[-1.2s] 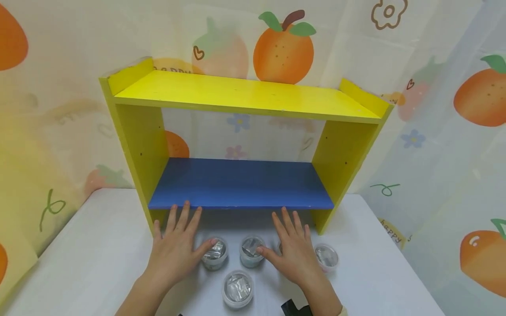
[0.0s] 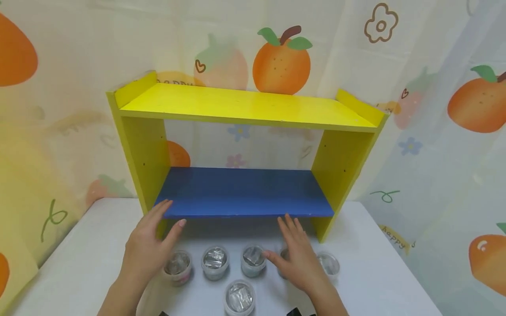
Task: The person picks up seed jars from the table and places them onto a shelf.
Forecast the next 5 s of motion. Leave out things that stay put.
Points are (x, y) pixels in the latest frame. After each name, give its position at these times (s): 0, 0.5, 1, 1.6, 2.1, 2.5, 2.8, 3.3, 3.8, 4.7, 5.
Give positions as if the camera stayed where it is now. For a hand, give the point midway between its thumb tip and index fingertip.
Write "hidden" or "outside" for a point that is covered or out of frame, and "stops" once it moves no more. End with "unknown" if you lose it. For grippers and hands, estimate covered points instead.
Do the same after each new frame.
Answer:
seed jar with dark and pink label: (285, 262) (285, 262) (285, 262) (290, 261) (285, 262) (280, 262) (281, 262) (286, 256) (291, 243) (311, 202) (310, 199)
left hand: (175, 211) (140, 200) (147, 203) (148, 207) stops
right hand: (268, 234) (287, 238) (288, 252) (284, 258) (279, 259) (276, 259) (276, 258) (278, 251) (284, 236) (307, 195) (305, 192)

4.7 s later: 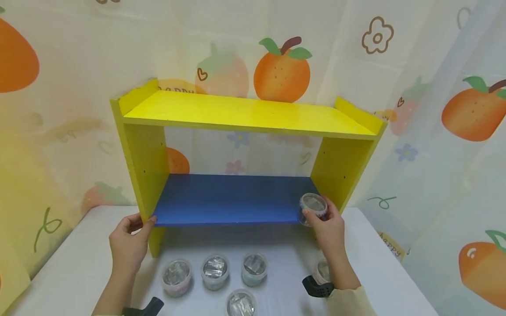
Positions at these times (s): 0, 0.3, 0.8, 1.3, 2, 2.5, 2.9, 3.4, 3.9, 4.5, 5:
seed jar with dark and pink label: (312, 209) (311, 206) (313, 201) (314, 196) stops
right hand: (307, 201) (306, 199) (308, 194) (310, 189) (309, 190) (310, 189) (314, 193) (318, 206) (316, 210) (286, 223) (269, 234)

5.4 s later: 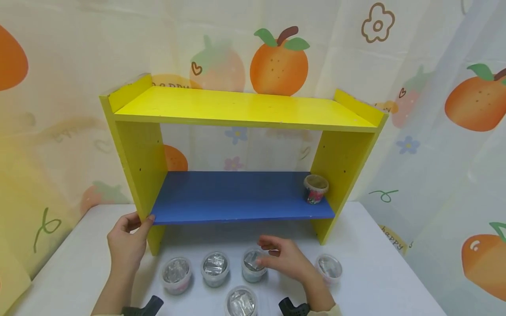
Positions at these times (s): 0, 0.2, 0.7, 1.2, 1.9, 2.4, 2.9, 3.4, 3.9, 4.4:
seed jar with teal label: (254, 265) (254, 265) (254, 264) (255, 264) (255, 264) (254, 261) (255, 250) (262, 233) (263, 215) (262, 206)
right hand: (253, 247) (251, 250) (248, 257) (249, 260) (247, 264) (246, 257) (249, 244) (255, 227) (257, 211) (255, 201)

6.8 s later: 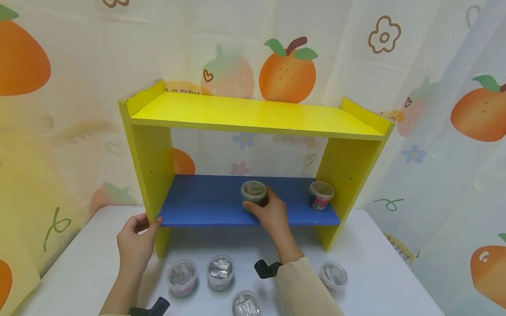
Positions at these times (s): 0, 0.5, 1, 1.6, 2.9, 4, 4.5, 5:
right hand: (248, 193) (249, 193) (249, 195) (248, 197) (259, 219) (254, 229) (242, 267) (237, 285)

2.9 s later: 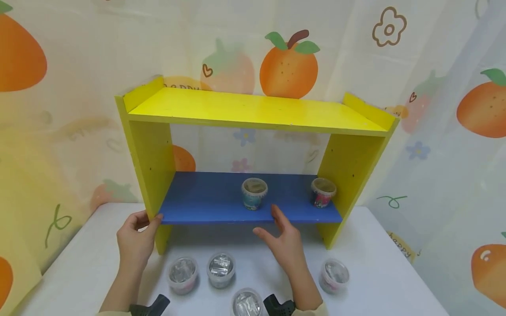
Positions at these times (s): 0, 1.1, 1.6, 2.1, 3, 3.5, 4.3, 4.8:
clear seed jar with foil packet: (247, 305) (247, 305) (247, 305) (247, 305) (247, 306) (249, 299) (247, 294) (250, 282)
right hand: (260, 216) (255, 226) (243, 265) (238, 282) (239, 293) (241, 277) (235, 294) (242, 281)

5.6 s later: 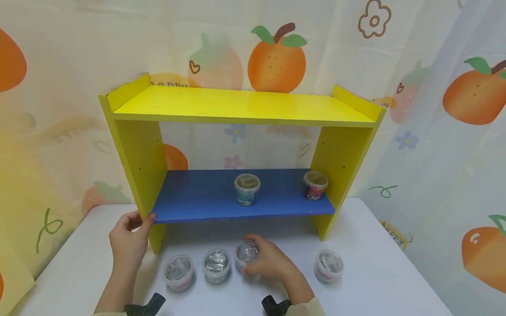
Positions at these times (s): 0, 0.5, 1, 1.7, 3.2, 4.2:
clear seed jar with foil packet: (247, 256) (248, 255) (249, 255) (250, 253) (205, 208) (189, 193)
right hand: (239, 253) (240, 253) (239, 253) (239, 246) (198, 201) (183, 188)

